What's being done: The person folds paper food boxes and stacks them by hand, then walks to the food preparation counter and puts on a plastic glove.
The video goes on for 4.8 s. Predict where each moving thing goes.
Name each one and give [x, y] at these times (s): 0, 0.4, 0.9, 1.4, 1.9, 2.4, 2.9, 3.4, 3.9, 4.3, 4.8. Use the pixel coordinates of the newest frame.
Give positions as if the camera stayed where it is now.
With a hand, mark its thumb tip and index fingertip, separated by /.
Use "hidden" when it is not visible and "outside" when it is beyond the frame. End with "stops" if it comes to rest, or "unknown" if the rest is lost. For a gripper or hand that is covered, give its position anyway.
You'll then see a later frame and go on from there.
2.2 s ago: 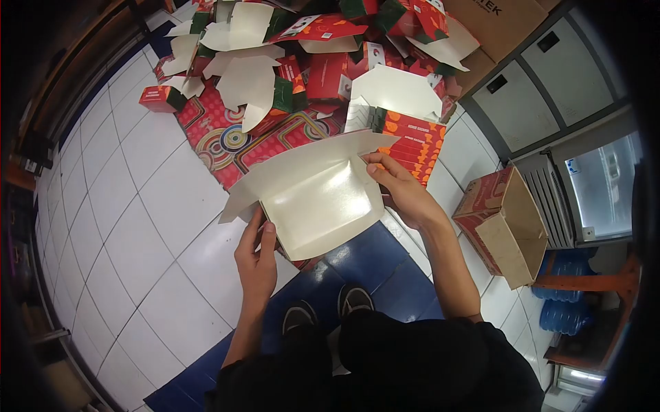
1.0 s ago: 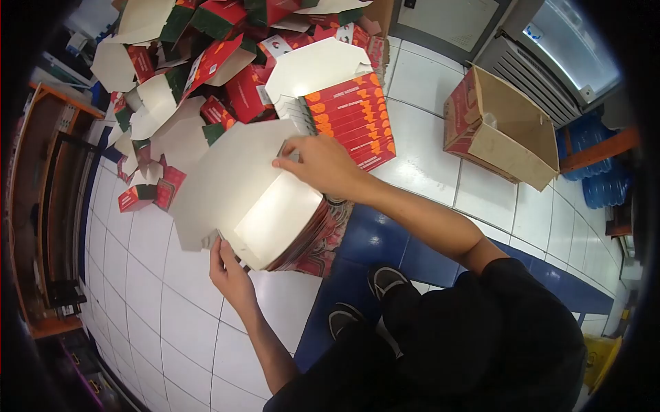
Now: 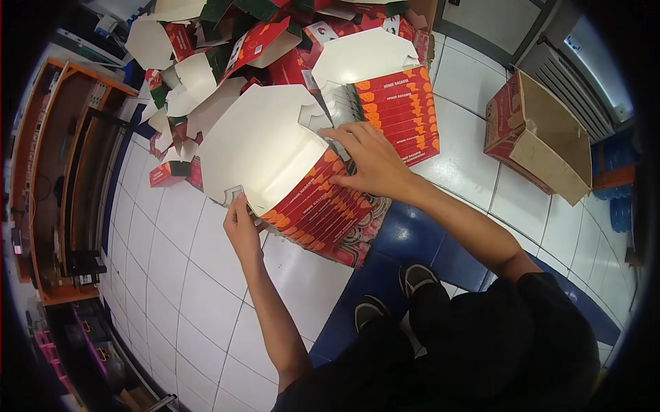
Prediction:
stack of nested red paper food boxes: [294, 185] [294, 181] [296, 182] [297, 185] [323, 208] [315, 205] [315, 205] [315, 205] [315, 205] [325, 225] [339, 220]
red and green paper food box: [214, 106] [214, 106] [214, 106] [214, 106] [214, 106] [214, 106] [143, 199] [329, 221] [315, 207] [320, 216] [332, 218]
left hand: [240, 196]/[250, 193] [238, 189]/[248, 190] [238, 186]/[249, 190] [238, 186]/[248, 189] [292, 255]/[282, 239] [255, 164]/[242, 153] [206, 244]/[203, 201] [388, 293]/[400, 263] [273, 255]/[276, 238] [276, 256]/[278, 238] [284, 246]/[282, 235]
right hand: [335, 182]/[324, 134] [337, 180]/[322, 131] [343, 183]/[325, 127] [350, 189]/[325, 140] [394, 154]/[389, 128] [414, 130]/[402, 128] [312, 142]/[291, 81] [399, 155]/[384, 145] [328, 151]/[332, 144] [350, 154]/[349, 157] [364, 163]/[366, 163]

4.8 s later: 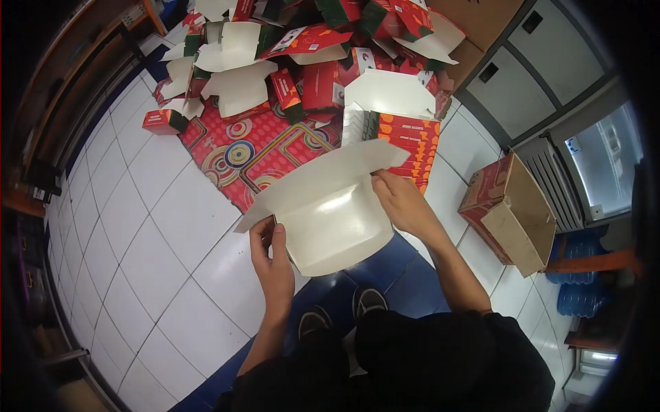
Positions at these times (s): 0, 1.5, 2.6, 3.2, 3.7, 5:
stack of nested red paper food boxes: [330, 221] [309, 222] [300, 226] [312, 263] [326, 262] [353, 212]
stack of nested red paper food boxes: [397, 129] [406, 137] [423, 158] [279, 190] [331, 183] [431, 218]
red and green paper food box: [330, 216] [318, 216] [296, 224] hidden hidden hidden
left hand: [278, 226]/[275, 217] [244, 241]/[253, 244] [259, 240]/[275, 229] [263, 228]/[266, 212] [261, 249]/[254, 238] [380, 149]/[372, 139]
right hand: [376, 179]/[372, 181] [416, 187]/[417, 163] [438, 221]/[437, 185] [367, 223]/[376, 176] [379, 244]/[391, 160] [404, 201]/[377, 215]

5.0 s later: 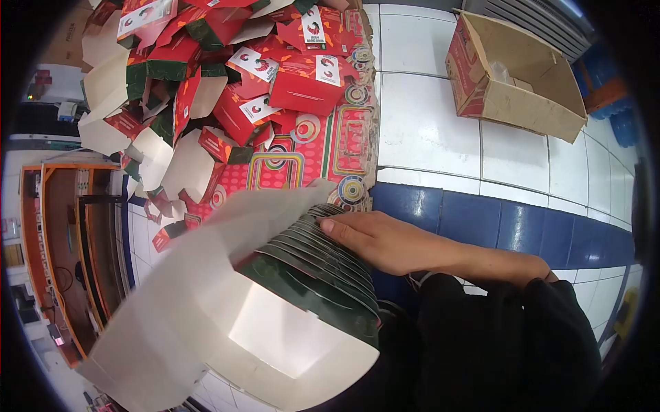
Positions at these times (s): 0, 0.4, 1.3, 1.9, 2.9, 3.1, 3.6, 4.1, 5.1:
stack of nested red paper food boxes: [325, 227] [312, 217] [348, 161] [369, 129] [449, 140] stops
stack of nested red paper food boxes: [294, 304] [273, 283] [297, 225] [414, 72] [501, 80] stops
red and green paper food box: [307, 82] [307, 82] [307, 82] [307, 82] [307, 82] [294, 87] [299, 104] [271, 222] [248, 227]
red and green paper food box: [245, 111] [245, 111] [245, 111] [245, 111] [245, 111] [245, 111] [245, 111] [245, 111] [304, 221]
left hand: [303, 149]/[295, 139] [274, 270]/[268, 256] [280, 233]/[280, 215] [327, 115]/[332, 112] [329, 112]/[328, 109] [283, 113]/[259, 103] [301, 132]/[267, 115] [309, 207]/[286, 204] [272, 235]/[274, 230]
right hand: [325, 224]/[328, 238] [314, 223]/[330, 233] [358, 201]/[347, 199] [470, 122]/[457, 120] [474, 198]/[468, 203] [395, 190]/[395, 185] [318, 101]/[331, 96] [247, 138]/[256, 138] [294, 229]/[292, 225]

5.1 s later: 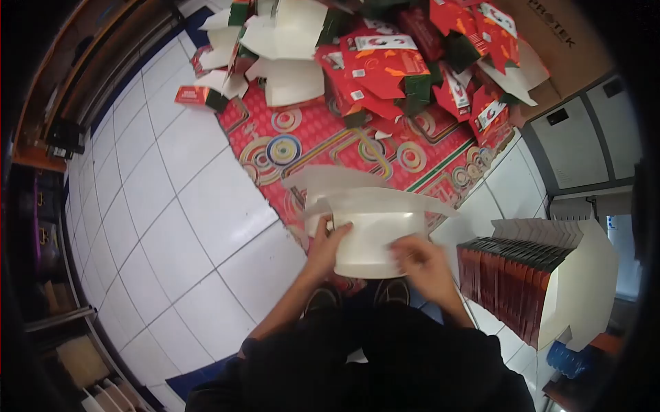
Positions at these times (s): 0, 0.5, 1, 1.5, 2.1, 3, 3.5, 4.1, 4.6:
red and green paper food box: [325, 191] [304, 204] [342, 215] [345, 219] [290, 206] [138, 201] [237, 173] [339, 248] [336, 251]
red and green paper food box: [376, 235] [353, 198] [343, 209] [342, 215] [287, 202] [134, 190] [253, 137] hidden hidden
red and green paper food box: [384, 64] [384, 64] [384, 64] [384, 64] [384, 64] [441, 116] [416, 180] [355, 216] [341, 213]
left hand: [347, 222]/[340, 213] [294, 188]/[299, 186] [304, 209]/[305, 202] [303, 211]/[305, 209] [257, 218]/[250, 209] [114, 233]/[113, 216] [188, 174]/[188, 154] [318, 207]/[317, 206] [309, 210]/[308, 202]
right hand: [402, 253]/[397, 245] [395, 191]/[399, 186] [383, 194]/[379, 191] [382, 204]/[380, 195] [373, 125]/[385, 91] [540, 113]/[544, 93] [578, 206]/[580, 153] [405, 200]/[413, 190] [375, 222]/[389, 212]

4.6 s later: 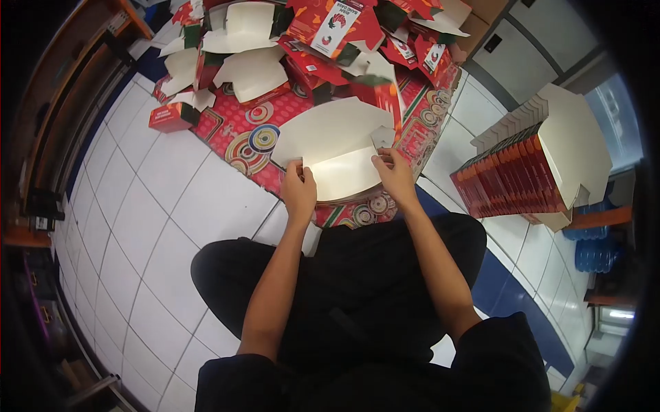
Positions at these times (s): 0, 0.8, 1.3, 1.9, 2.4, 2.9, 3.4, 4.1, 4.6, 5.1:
red and green paper food box: [338, 163] [338, 173] [341, 178] [315, 161] [326, 172] hidden hidden hidden hidden hidden
red and green paper food box: [379, 91] [379, 91] [379, 91] [362, 113] [344, 140] [275, 203] [277, 187] [293, 187] [301, 197] [300, 200]
left hand: [308, 168]/[304, 164] [302, 172]/[297, 173] [303, 178]/[299, 174] [279, 172]/[276, 173] [293, 167]/[290, 176] [299, 174]/[300, 170] [311, 186]/[303, 173] [295, 172]/[297, 173] [304, 176]/[296, 174] [296, 179]/[292, 175]
right hand: [371, 158]/[380, 150] [371, 169]/[369, 160] [370, 156]/[372, 155] [380, 139]/[385, 135] [415, 178]/[419, 171] [378, 180]/[374, 158] [364, 126]/[364, 120] [374, 145]/[368, 143] [373, 145]/[373, 143] [369, 150]/[371, 157]

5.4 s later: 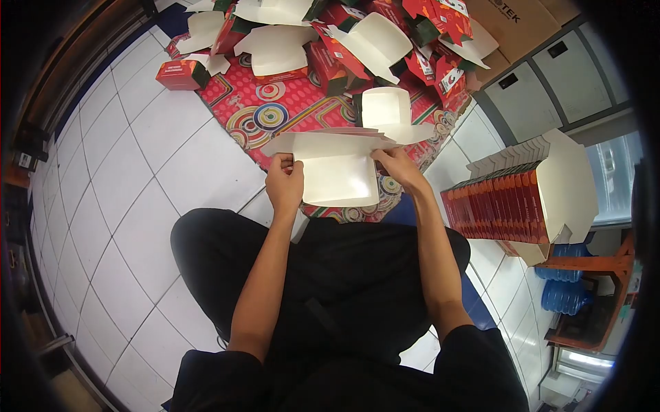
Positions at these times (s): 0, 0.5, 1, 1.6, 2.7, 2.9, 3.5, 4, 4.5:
red and green paper food box: [336, 173] [335, 171] [299, 144] [300, 131] hidden hidden hidden hidden hidden
red and green paper food box: [390, 111] [390, 111] [397, 132] [429, 109] [284, 154] [285, 150] [294, 155] [282, 161] [292, 163]
left hand: [298, 162]/[293, 158] [297, 161]/[292, 159] [266, 154]/[260, 156] [267, 150]/[262, 154] [289, 154]/[284, 147] [289, 154]/[285, 144] [275, 144]/[277, 147] stops
right hand: [374, 151]/[371, 158] [368, 152]/[367, 155] [373, 152]/[381, 140] [387, 108]/[382, 105] [362, 137]/[369, 120] [363, 130]/[378, 113] [362, 142]/[361, 133] [357, 155]/[361, 139] [346, 129]/[353, 120]

